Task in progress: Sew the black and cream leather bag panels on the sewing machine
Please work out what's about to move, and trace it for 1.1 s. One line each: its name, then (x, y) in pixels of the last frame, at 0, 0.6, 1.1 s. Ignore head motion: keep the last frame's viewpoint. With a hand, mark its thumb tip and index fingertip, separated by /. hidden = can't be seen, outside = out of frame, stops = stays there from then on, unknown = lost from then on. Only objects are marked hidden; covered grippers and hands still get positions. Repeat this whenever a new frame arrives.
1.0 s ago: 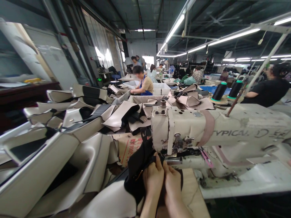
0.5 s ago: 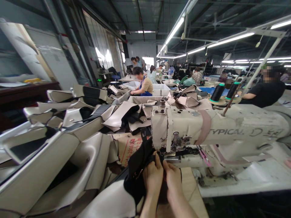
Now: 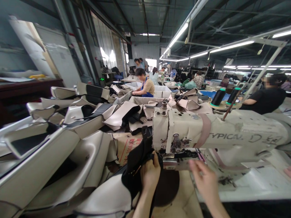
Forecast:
right hand: (193, 164)/(193, 165) (246, 177)/(246, 164) (244, 187)/(244, 174)

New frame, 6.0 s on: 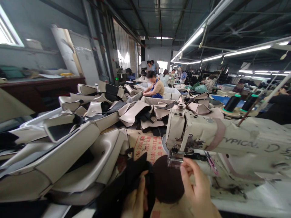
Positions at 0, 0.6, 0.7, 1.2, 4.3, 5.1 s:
black and cream leather bag: (119, 194) (121, 171) (119, 173) (119, 179) (163, 188) (160, 184)
left hand: (141, 181)/(145, 175) (152, 145)/(156, 148) (163, 162)/(159, 156) (155, 159)/(152, 146) (163, 166)/(162, 166) (162, 156)/(162, 158)
right hand: (180, 174)/(178, 161) (166, 152)/(163, 152) (166, 152)/(163, 152) (166, 151)/(163, 151) (172, 170)/(169, 171) (173, 174)/(172, 183)

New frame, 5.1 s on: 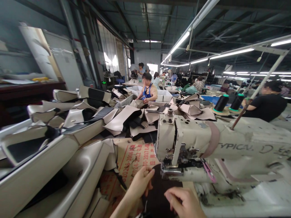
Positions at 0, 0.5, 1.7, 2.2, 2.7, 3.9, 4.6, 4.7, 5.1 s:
black and cream leather bag: (154, 209) (150, 210) (154, 209) outside outside outside outside outside outside
left hand: (155, 170)/(155, 173) (146, 164)/(149, 165) (152, 160)/(150, 166) (110, 211)/(114, 201) outside outside (173, 209)/outside (174, 211)/outside outside
right hand: (168, 194)/(167, 205) (172, 190)/(168, 180) (158, 182)/(159, 174) outside outside outside outside/(177, 215) outside/(175, 216) outside

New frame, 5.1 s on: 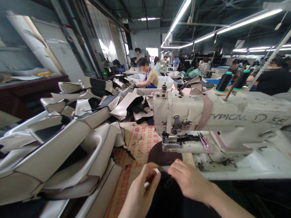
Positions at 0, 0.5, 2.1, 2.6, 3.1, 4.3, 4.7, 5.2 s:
black and cream leather bag: (167, 199) (169, 191) (145, 160) (128, 166) (132, 166) (132, 160) (131, 164) (132, 163)
left hand: (160, 175)/(161, 175) (155, 180)/(168, 172) unknown
right hand: (174, 175)/(170, 178) (174, 171)/(169, 172) (164, 146)/(161, 151) (165, 146)/(161, 151) (165, 148)/(160, 150) (164, 143)/(161, 151) (164, 144)/(163, 150) (169, 145)/(168, 153)

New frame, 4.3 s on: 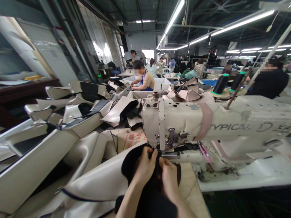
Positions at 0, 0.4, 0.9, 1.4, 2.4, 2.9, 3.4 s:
black and cream leather bag: (124, 182) (123, 186) (123, 185) (123, 186) (124, 192) (124, 188) (121, 191)
right hand: (161, 158)/(158, 167) (161, 158)/(160, 166) (167, 160)/(165, 169) (254, 169)/(256, 155) (251, 167)/(258, 155) (251, 170)/(258, 158) (253, 171)/(257, 157)

